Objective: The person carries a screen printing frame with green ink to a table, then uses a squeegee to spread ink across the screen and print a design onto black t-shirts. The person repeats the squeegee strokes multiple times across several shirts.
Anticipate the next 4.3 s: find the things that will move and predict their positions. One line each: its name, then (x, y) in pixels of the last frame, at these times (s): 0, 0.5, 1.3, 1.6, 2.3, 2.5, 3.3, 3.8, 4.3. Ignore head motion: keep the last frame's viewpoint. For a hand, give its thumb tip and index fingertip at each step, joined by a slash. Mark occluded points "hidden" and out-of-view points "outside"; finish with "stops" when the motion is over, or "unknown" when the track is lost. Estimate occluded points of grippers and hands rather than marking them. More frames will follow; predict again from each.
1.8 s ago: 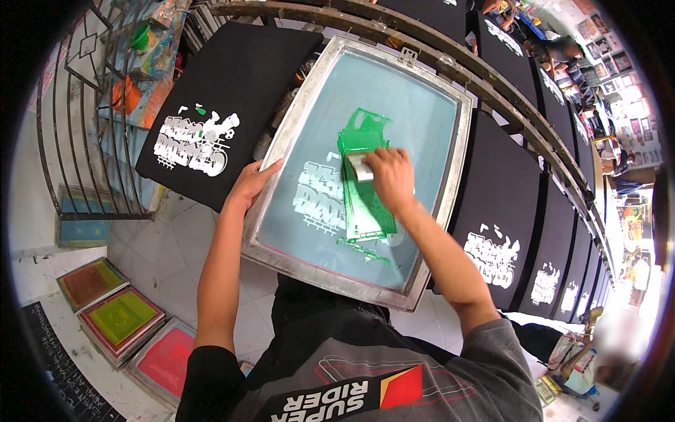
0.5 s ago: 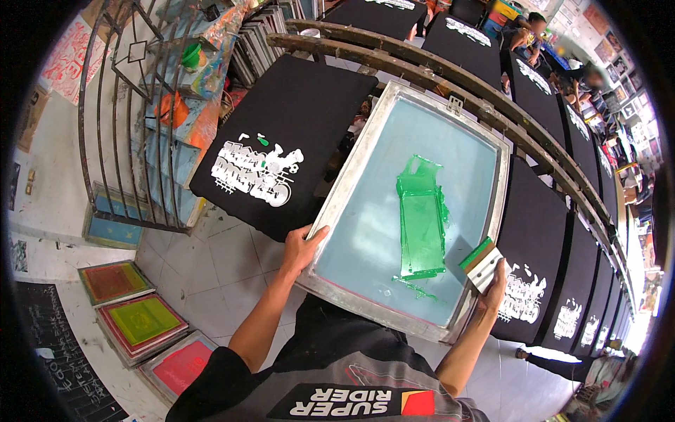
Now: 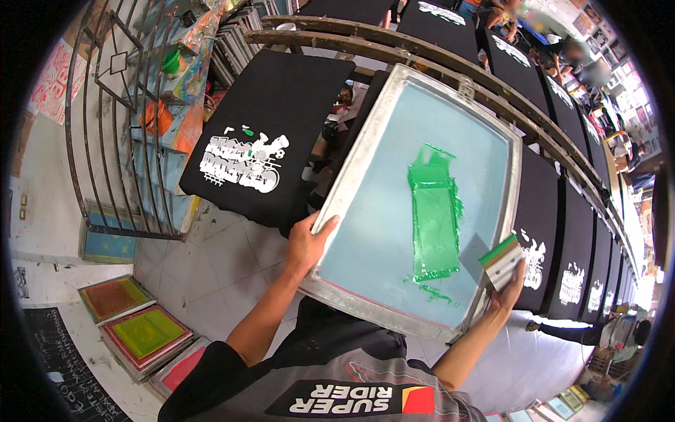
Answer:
screen printing frame with green ink: (422, 197) (503, 314) (533, 274) (523, 250) (528, 240) (530, 238) (523, 235) stops
metal-handled squeegee: (503, 262) (526, 375) (559, 326) (557, 290) (558, 268) (560, 265) (552, 269) stops
left hand: (337, 218)/(333, 214) (452, 310)/(445, 298) (486, 285)/(478, 273) (471, 269)/(461, 260) (475, 261)/(462, 255) (480, 259)/(466, 253) (470, 258)/(458, 255) (476, 245)/(464, 240) (473, 242)/(463, 244)
right hand: (523, 261)/(512, 252) (539, 383)/(535, 371) (573, 329)/(568, 319) (572, 292)/(564, 283) (572, 266)/(563, 262) (573, 263)/(565, 259) (565, 268)/(557, 261) stops

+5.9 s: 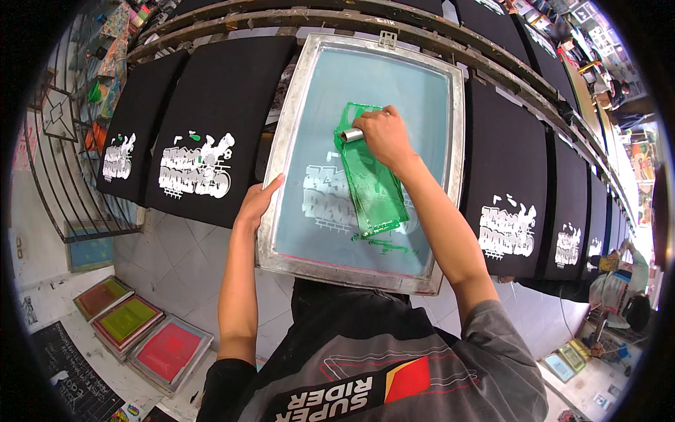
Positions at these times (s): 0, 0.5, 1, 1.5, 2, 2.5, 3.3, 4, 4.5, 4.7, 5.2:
screen printing frame with green ink: (365, 160) (366, 156) (367, 154) (367, 157) (364, 159) (361, 159) (394, 176) (510, 254) (506, 215) (503, 208) (512, 202)
metal-handled squeegee: (356, 132) (391, 222) (398, 238) (366, 157) (418, 157) (445, 208) (489, 224) (546, 297) (549, 242) (548, 230) (550, 224)
left hand: (283, 176)/(283, 187) (283, 175)/(282, 185) (282, 175)/(282, 185) (284, 174)/(285, 185) (284, 177)/(273, 183) (273, 205)/(268, 206) (305, 205)/(299, 199) (456, 262)/(439, 255) (451, 243)/(433, 237) (449, 235)/(431, 230) (453, 227)/(437, 226)
right hand: (371, 132)/(362, 129) (399, 226)/(390, 219) (404, 242)/(397, 234) (377, 155)/(370, 151) (416, 160)/(422, 153) (463, 199)/(458, 190) (511, 223)/(502, 215) (561, 301)/(553, 291) (563, 244)/(555, 238) (561, 231)/(554, 225) (563, 223)/(556, 218)

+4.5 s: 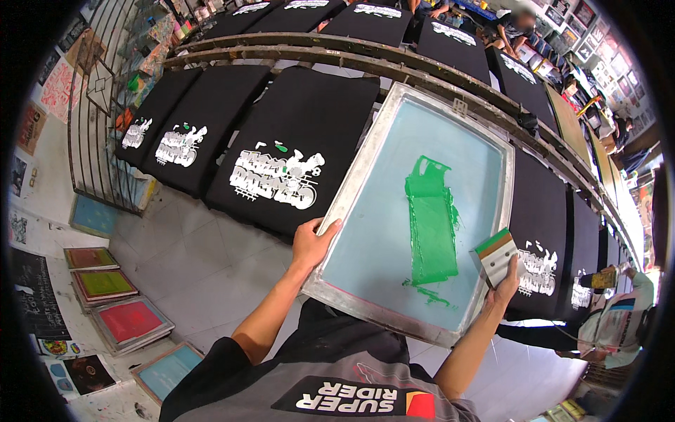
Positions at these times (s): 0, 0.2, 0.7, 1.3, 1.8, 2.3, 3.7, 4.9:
screen printing frame with green ink: (420, 209) (417, 202) (431, 197) (440, 199) stops
metal-handled squeegee: (498, 256) (496, 243) (499, 235) (503, 237) (500, 237) stops
left hand: (340, 223)/(332, 222) (341, 216)/(332, 217) (349, 211)/(339, 214) (358, 214)/(346, 215) (358, 218)/(347, 217) (363, 203)/(358, 206) stops
right hand: (517, 256)/(508, 252) (514, 241)/(506, 237) (516, 231)/(509, 229) (521, 233)/(514, 231) (516, 235)/(508, 231) stops

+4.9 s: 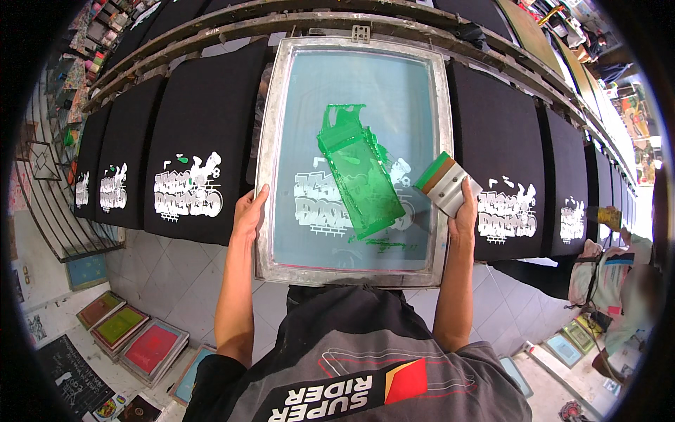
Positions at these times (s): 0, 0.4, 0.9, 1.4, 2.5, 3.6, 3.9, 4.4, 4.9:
metal-handled squeegee: (447, 185) (445, 185) (446, 187) (447, 188) (455, 195) (475, 211) (475, 208) (476, 202) (472, 202)
left hand: (267, 187)/(272, 191) (268, 188)/(271, 190) (268, 190)/(271, 192) (268, 188)/(272, 192) (268, 194)/(267, 193) (265, 199)/(261, 194) (263, 197)/(259, 194) (266, 195)/(263, 191) (263, 190)/(257, 186)
right hand: (466, 178)/(455, 175) (466, 180)/(455, 176) (465, 182)/(455, 177) (466, 181)/(455, 174) (478, 187)/(466, 178) (498, 203)/(483, 191) (499, 201)/(481, 189) (498, 196)/(479, 183) (496, 194)/(481, 175)

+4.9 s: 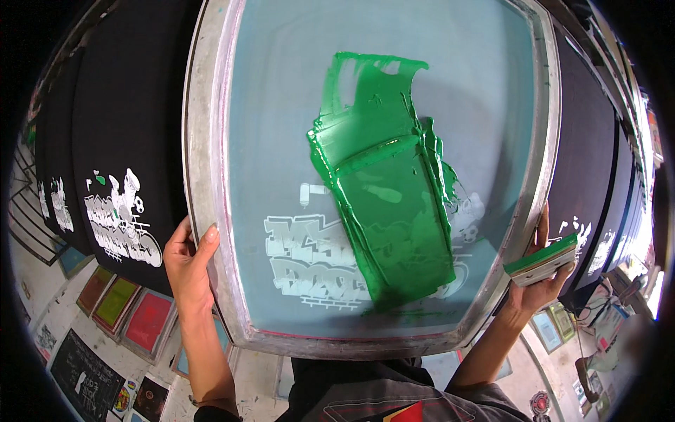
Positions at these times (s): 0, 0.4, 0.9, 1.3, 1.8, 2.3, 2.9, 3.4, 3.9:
screen printing frame with green ink: (376, 158) (375, 157) (375, 158) (376, 157) (376, 158) (375, 159) (369, 174) (383, 176) (383, 178)
metal-handled squeegee: (541, 262) (540, 261) (542, 260) (541, 259) (541, 258) (535, 230) (519, 247) (404, 170) (369, 133)
left hand: (214, 228)/(208, 210) (212, 226)/(208, 211) (215, 228)/(209, 211) (217, 228)/(210, 211) (218, 225)/(210, 208) (231, 207)/(235, 199) (229, 195)/(240, 198) (227, 193)/(237, 200) (222, 196)/(235, 207)
right hand: (572, 267)/(565, 229) (571, 264)/(560, 227) (571, 263)/(556, 233) (570, 266)/(557, 232) (572, 261)/(559, 224) (563, 238)/(550, 208) (511, 264)/(525, 239) (443, 175)/(424, 157) (405, 131)/(387, 123)

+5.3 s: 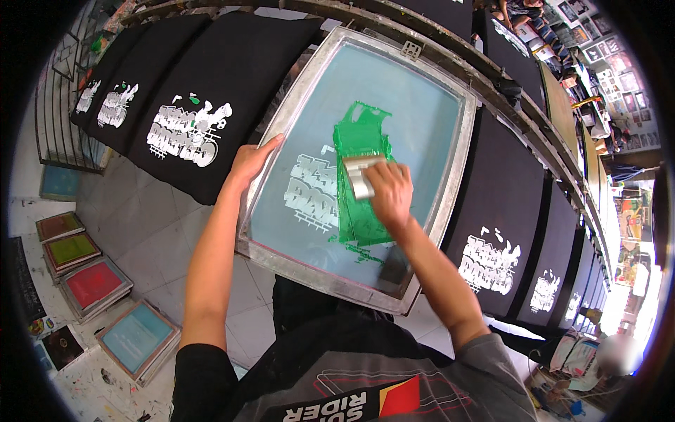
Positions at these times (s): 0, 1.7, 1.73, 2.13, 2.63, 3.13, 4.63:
screen printing frame with green ink: (361, 167) (359, 171) (364, 171) (440, 259) (472, 320) (490, 289) (499, 243)
metal-handled squeegee: (365, 175) (450, 238) (452, 241) (485, 335) (490, 372) (515, 335) (531, 272)
left hand: (283, 139)/(273, 158) (257, 177)/(250, 165) (257, 179)/(250, 166) (350, 255)/(339, 228) (411, 316)/(403, 291) (429, 299)/(418, 277) (443, 253)/(427, 237)
right hand: (374, 180)/(368, 172) (474, 237)/(465, 231) (476, 240)/(467, 233) (504, 343)/(500, 330) (504, 380)/(502, 368) (532, 340)/(526, 330) (547, 273)/(537, 267)

